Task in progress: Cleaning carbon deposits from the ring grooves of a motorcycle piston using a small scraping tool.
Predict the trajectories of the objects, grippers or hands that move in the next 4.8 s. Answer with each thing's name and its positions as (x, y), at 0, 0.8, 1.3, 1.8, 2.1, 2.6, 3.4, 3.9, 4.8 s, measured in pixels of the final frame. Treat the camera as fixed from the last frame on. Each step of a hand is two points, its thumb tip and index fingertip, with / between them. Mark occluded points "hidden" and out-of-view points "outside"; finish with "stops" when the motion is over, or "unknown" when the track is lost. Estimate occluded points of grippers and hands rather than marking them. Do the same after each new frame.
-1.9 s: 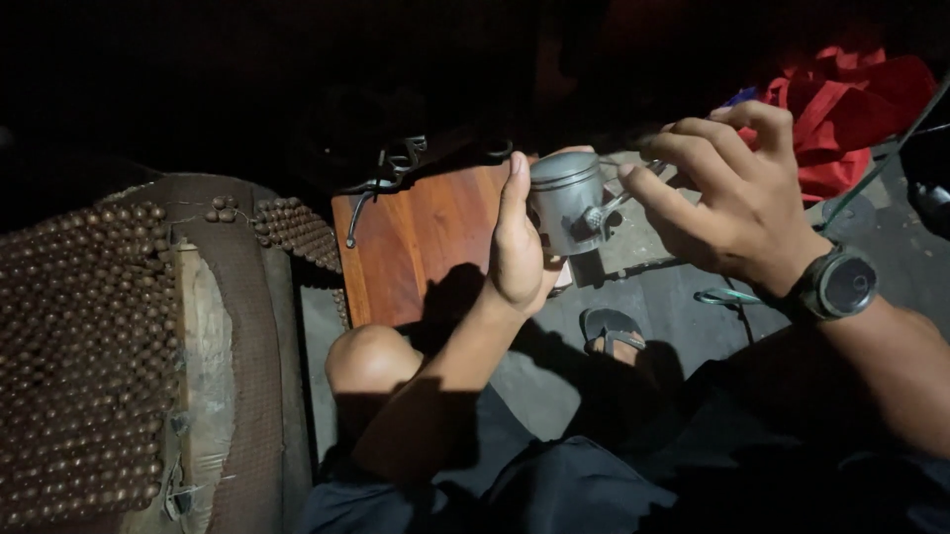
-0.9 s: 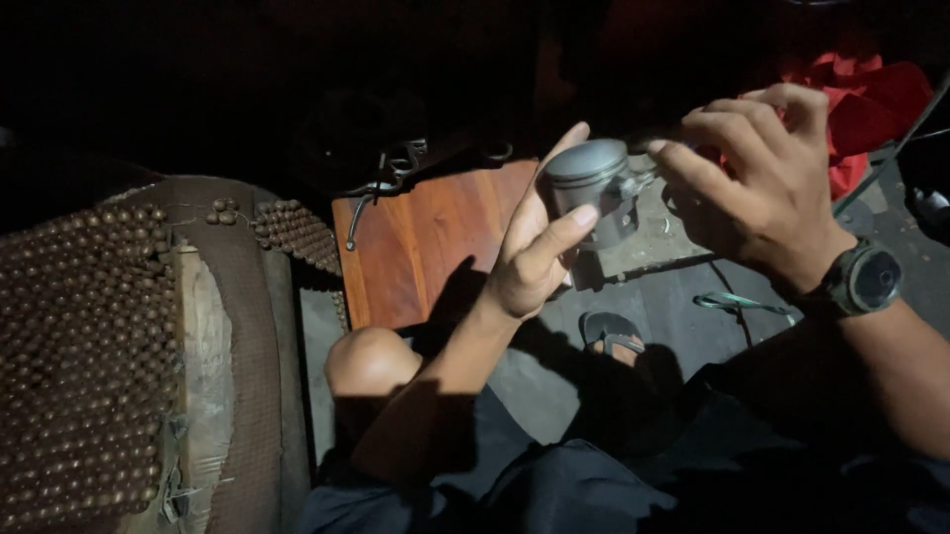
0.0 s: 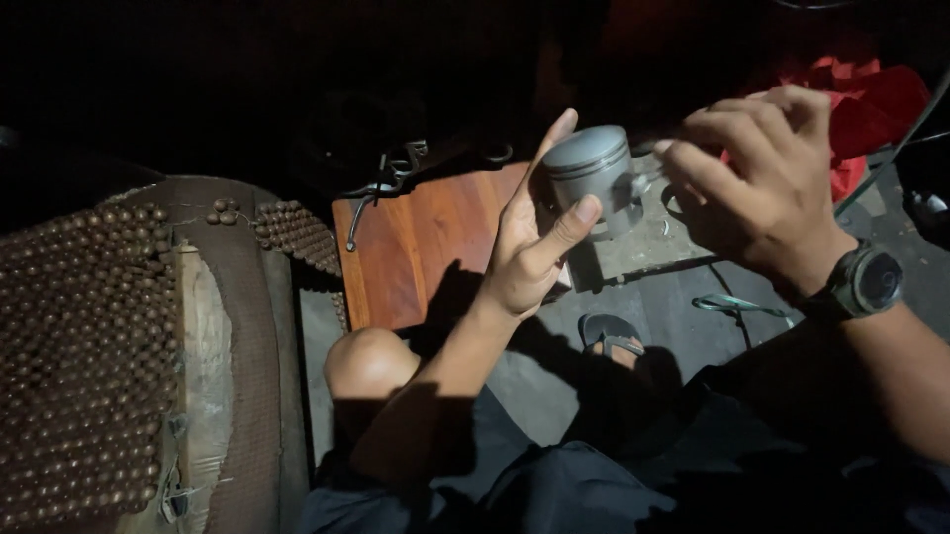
left hand: (593, 203)/(571, 115) (588, 201)/(578, 117) (589, 201)/(580, 117) (587, 203)/(588, 125) (590, 200)/(617, 164) (588, 200)/(615, 163) (588, 198)/(619, 189) (584, 196)/(618, 165) (581, 196)/(617, 165)

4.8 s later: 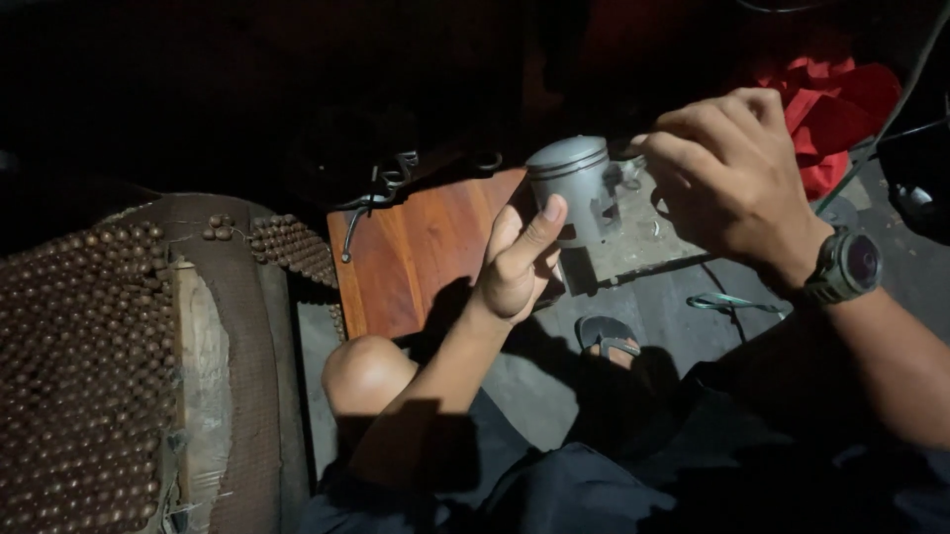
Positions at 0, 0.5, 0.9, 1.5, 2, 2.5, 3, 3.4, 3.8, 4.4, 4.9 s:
small metal scraping tool with blue handle: (641, 163) (630, 180) (630, 182) (627, 178) (636, 162) (627, 183) (642, 158) (646, 158) (637, 173) (645, 160) (631, 185)
left hand: (561, 199)/(595, 168) (565, 199)/(591, 198) (561, 197)/(580, 142) (560, 195)/(587, 151) (559, 195)/(592, 162) (560, 197)/(587, 151) (561, 202)/(582, 142) stops
right hand: (653, 156)/(647, 143) (640, 173)/(638, 158) (639, 178)/(638, 154) (637, 170)/(636, 158) (646, 162)/(643, 145) (636, 173)/(633, 160) (652, 159)/(649, 141) (655, 158)/(652, 139) (650, 167)/(642, 152) (655, 162)/(651, 143) (644, 173)/(637, 161)

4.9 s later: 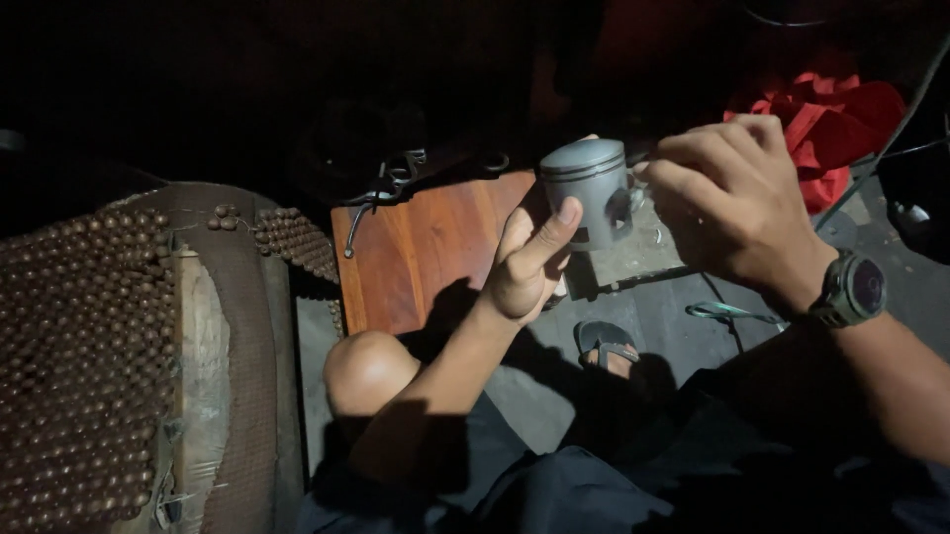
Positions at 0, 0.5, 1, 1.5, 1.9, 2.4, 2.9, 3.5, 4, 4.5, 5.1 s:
small metal scraping tool with blue handle: (643, 188) (655, 174) (649, 180) (644, 187) (655, 172) (645, 190) (655, 177) (640, 186) (652, 171) (649, 185) (642, 194)
right hand: (656, 178)/(650, 165) (661, 175)/(661, 152) (661, 178)/(659, 159) (657, 185)/(657, 163) (665, 174)/(663, 149) (658, 181)/(653, 164) (659, 184)/(659, 153) (649, 189)/(655, 163) (659, 183)/(659, 152) (663, 179)/(657, 159) (661, 184)/(652, 166)

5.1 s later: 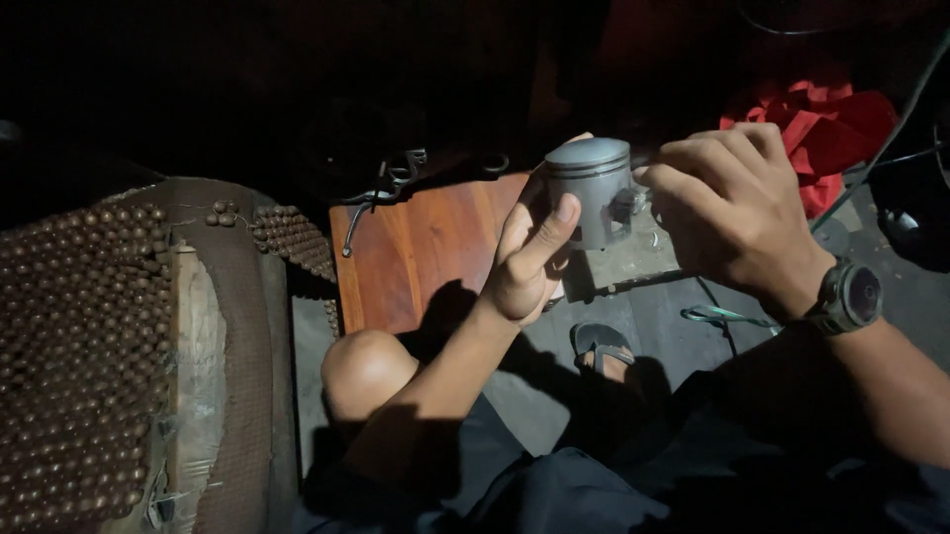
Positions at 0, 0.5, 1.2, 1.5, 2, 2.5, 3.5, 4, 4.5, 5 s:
small metal scraping tool with blue handle: (644, 196) (662, 175) (659, 178) (663, 175) (650, 191) (655, 182) (650, 193) (661, 176) (663, 189) (667, 188)
right hand: (663, 186)/(654, 167) (673, 174)/(667, 155) (669, 182)/(663, 158) (671, 179)/(669, 154) (656, 197)/(663, 163) (661, 185)/(659, 161) (671, 181)/(655, 162) (677, 173)/(667, 154) (672, 185)/(664, 151) (681, 169)/(663, 148)

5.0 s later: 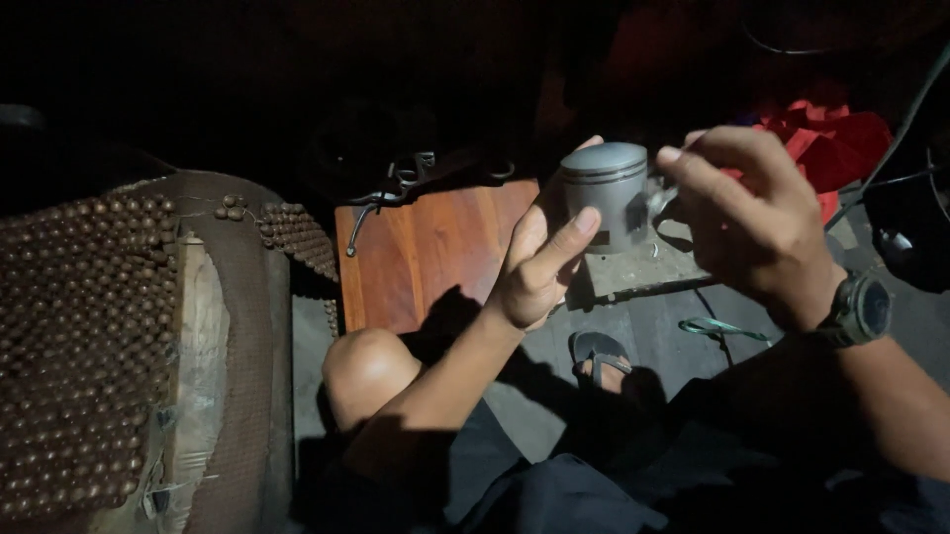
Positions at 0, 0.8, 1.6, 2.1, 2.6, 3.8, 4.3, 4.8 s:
gray metal piston: (606, 196) (604, 193) (603, 193) (606, 195) (609, 200) (620, 378) (636, 386) (620, 342)
small metal scraping tool with blue handle: (671, 193) (676, 186) (668, 198) (676, 188) (673, 199) (741, 388) (796, 393) (722, 324)
left hand: (591, 211)/(599, 142) (591, 211)/(598, 140) (590, 209)/(596, 141) (590, 211)/(598, 141) (592, 221)/(597, 148) (590, 406)/(660, 397) (599, 415)/(667, 430) (585, 358)/(622, 324)
right hand: (685, 175)/(667, 154) (689, 167)/(671, 145) (692, 172)/(664, 156) (692, 168)/(671, 151) (691, 178)/(671, 160) (777, 349)/(732, 338) (863, 352)/(803, 349) (739, 274)/(707, 282)

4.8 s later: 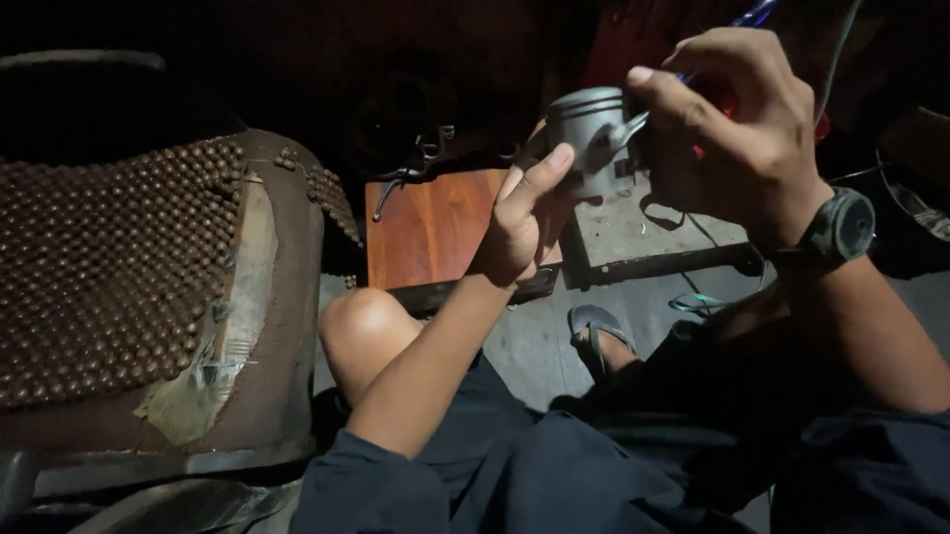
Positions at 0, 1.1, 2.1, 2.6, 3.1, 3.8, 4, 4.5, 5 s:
gray metal piston: (591, 141) (562, 145) (572, 135) (568, 140) (582, 143) (561, 140) stops
small metal scraping tool with blue handle: (653, 110) (606, 127) (613, 129) (617, 124) (627, 134) (611, 122) (603, 129) (619, 113) (607, 134)
left hand: (567, 150)/(592, 132) (544, 151)/(561, 138) (557, 136)/(571, 108) (555, 143)/(569, 113) (566, 147)/(583, 116) (547, 145)/(560, 108) stops
right hand: (662, 76)/(638, 67) (622, 122)/(602, 96) (627, 121)/(607, 97) (632, 120)/(610, 93) (644, 126)/(622, 98) (625, 114)/(603, 92) (620, 115)/(596, 93) (634, 107)/(609, 84) (623, 119)/(601, 96)

